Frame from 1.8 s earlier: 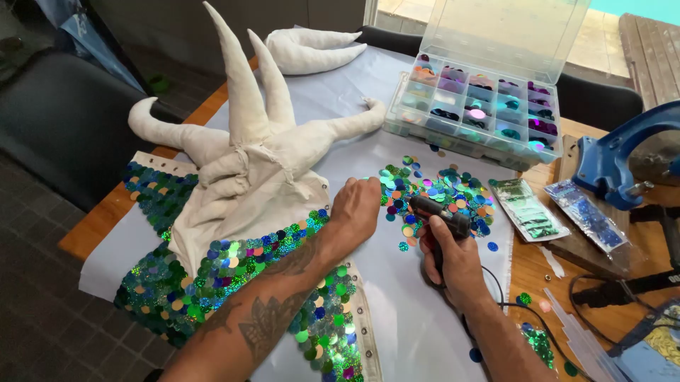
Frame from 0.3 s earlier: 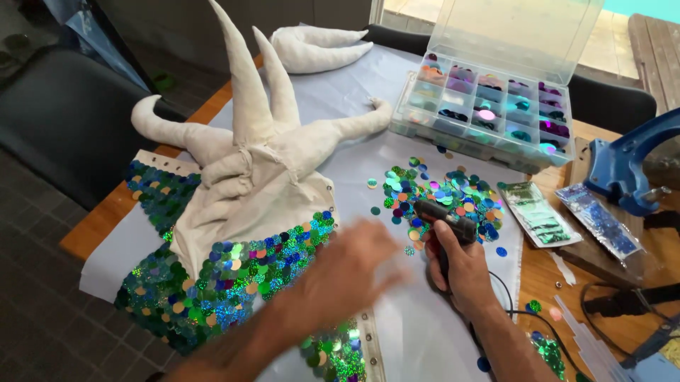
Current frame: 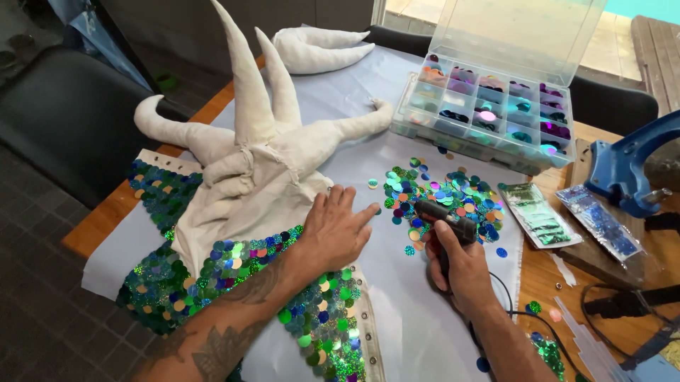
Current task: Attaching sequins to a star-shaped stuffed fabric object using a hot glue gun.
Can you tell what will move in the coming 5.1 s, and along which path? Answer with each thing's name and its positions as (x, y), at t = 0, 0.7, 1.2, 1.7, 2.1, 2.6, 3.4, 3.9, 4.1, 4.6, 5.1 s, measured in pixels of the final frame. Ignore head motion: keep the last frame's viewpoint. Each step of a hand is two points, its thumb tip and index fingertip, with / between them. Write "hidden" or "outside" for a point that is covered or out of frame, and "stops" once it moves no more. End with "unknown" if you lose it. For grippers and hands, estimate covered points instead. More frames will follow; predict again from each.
black hot glue gun: (446, 221) (426, 228) (337, 216) (331, 207) (331, 207) (355, 202) (377, 214) (381, 212) (381, 214) (398, 206) (511, 175)
teal-green round sequin: (377, 210) (317, 219) (282, 230) (287, 219) (291, 210) hidden hidden hidden hidden hidden hidden
left hand: (368, 230)/(374, 205) (315, 217)/(320, 219) (283, 224)/(284, 226) (285, 219)/(294, 215) (293, 211)/(298, 200) (297, 212)/(299, 201) (300, 209)/(301, 202) (277, 214)/(287, 211) (279, 223)/(290, 220) (275, 229)/(289, 219) (379, 210)/(381, 204)
right hand: (442, 225)/(425, 230) (420, 236)/(411, 246) (328, 225)/(354, 246) (321, 211)/(351, 236) (321, 215)/(355, 234) (353, 201)/(355, 233) (382, 212)/(371, 241) (387, 213)/(375, 242) (385, 215)/(374, 243) (405, 205)/(385, 228) (531, 178)/(484, 195)

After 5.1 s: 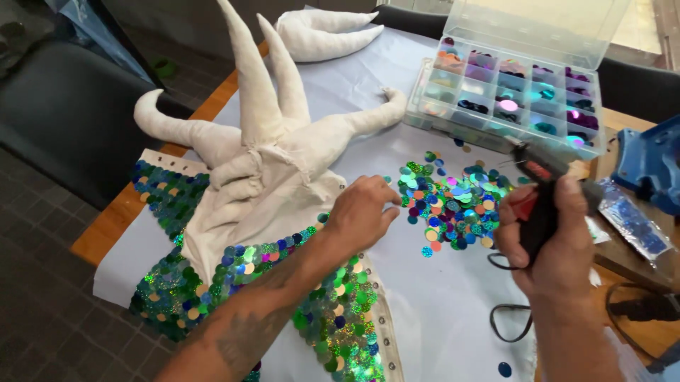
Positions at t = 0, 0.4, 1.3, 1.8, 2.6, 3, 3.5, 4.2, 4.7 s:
black hot glue gun: (552, 178) (537, 180) (341, 216) (339, 211) (386, 225) (390, 228) (394, 227) (394, 228) (400, 226)
green round sequin: hidden (405, 196) (304, 226) (308, 222) hidden hidden hidden hidden hidden
left hand: (397, 211)/(399, 204) (402, 207)/(407, 197) (301, 224)/(299, 215) (303, 218)/(303, 216) (304, 221)/(297, 207) (305, 223)/(298, 208) (288, 222)/(285, 214) (293, 244)/(305, 222) (280, 234)/(290, 230)
right hand: (576, 182)/(519, 199) (555, 187)/(505, 203) (330, 222)/(362, 245) (331, 223)/(370, 238) (387, 227)/(387, 255) (391, 230)/(388, 257) (397, 232)/(389, 257) (395, 234)/(389, 257) (401, 232)/(392, 255)

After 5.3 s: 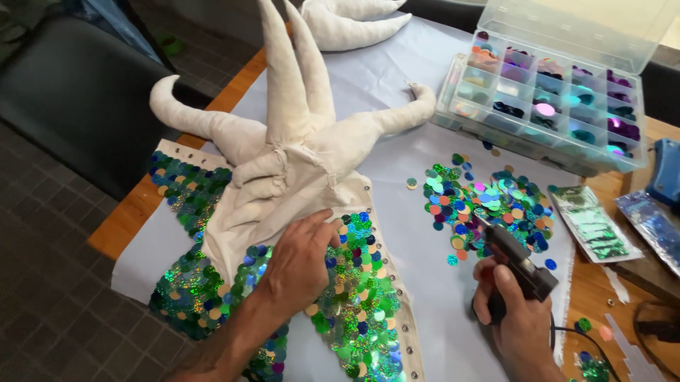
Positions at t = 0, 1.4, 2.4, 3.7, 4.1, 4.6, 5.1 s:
black hot glue gun: (517, 262) (465, 266) (361, 218) (393, 223) (425, 241) stops
purple round sequin: hidden (352, 214) (324, 225) (326, 228) stops
left hand: (322, 245)/(340, 228) (347, 219)/(346, 211) (321, 221)/(318, 223) (321, 225)/(310, 206) (321, 215)/(320, 198) (331, 216)/(326, 203) (318, 214)/(320, 199)
right hand: (502, 270)/(485, 260) (455, 275)/(449, 281) (349, 227)/(387, 252) (387, 230)/(394, 261) (432, 244)/(417, 271) (430, 248)/(414, 273) (427, 250)/(416, 276)

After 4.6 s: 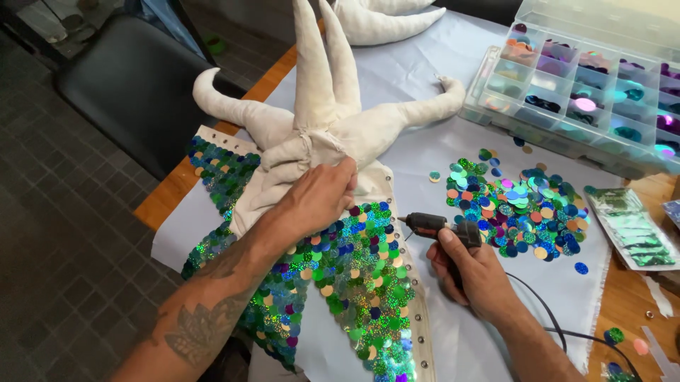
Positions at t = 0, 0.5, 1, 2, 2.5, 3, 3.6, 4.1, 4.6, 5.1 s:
black hot glue gun: (443, 228) (442, 228) (439, 229) (441, 230) (441, 231) (443, 232) (440, 236) (451, 252) (352, 291) (350, 286)
left hand: (351, 196)/(348, 183) (339, 194)/(342, 180) (340, 194)/(342, 179) (330, 200)/(336, 196) (331, 224)/(342, 209) (325, 223)/(341, 206) (337, 224)/(349, 202) (328, 251)/(344, 234) (357, 301)/(356, 285) (361, 297)/(352, 288)
right hand: (448, 232)/(432, 257) (445, 234)/(433, 260) (442, 235)/(429, 259) (441, 237)/(430, 259) (441, 237)/(430, 258) (443, 238)/(431, 259) (441, 242)/(430, 258) (441, 271)/(450, 258) (390, 249)/(379, 222) (362, 229)/(365, 194)

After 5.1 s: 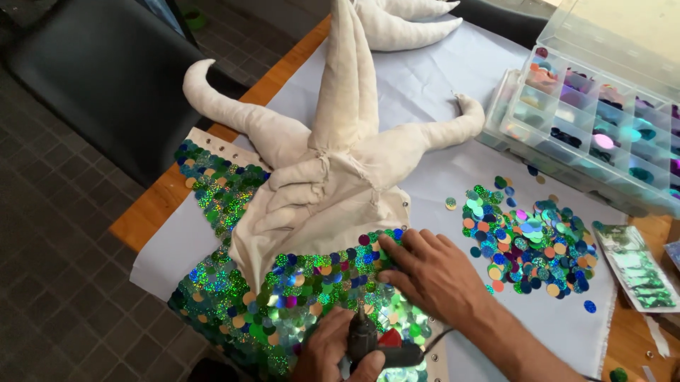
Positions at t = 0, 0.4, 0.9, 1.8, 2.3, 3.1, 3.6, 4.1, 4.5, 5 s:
black hot glue gun: (364, 340) (367, 339) (370, 340) (376, 324) (550, 363) (564, 358) (578, 364) (622, 369) (653, 380) (647, 381)
left hand: (379, 356)/(365, 340) (384, 362)/(377, 321) (383, 370)/(362, 305) (385, 356)/(362, 297) (495, 280)/(490, 262) (506, 263)/(512, 254) (500, 240)/(504, 231) (487, 303)/(492, 283) outside unknown
right hand: (381, 276)/(384, 235) (379, 279)/(380, 236) (370, 285)/(362, 237) (425, 365)/(408, 304) (525, 378)/(550, 353) (534, 364)/(556, 360) (550, 371)/(570, 363) (589, 370)/(606, 368) (605, 373)/(618, 359) (601, 373)/(615, 357)

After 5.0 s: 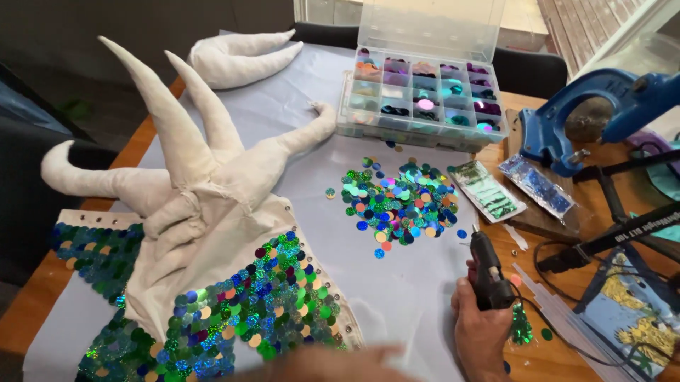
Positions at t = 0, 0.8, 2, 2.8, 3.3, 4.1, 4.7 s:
black hot glue gun: (489, 272) (495, 271) (428, 272) (359, 225) (383, 211) (440, 210) (444, 214)
dark teal round sequin: hidden hidden (337, 235) (308, 231) (329, 248) (335, 248) (335, 248)
right hand: (459, 280)/(467, 263) (464, 281)/(471, 264) (411, 288)/(412, 269) (336, 249)/(342, 233) (359, 236)/(367, 222) (418, 227)/(426, 224) (422, 231)/(427, 229)

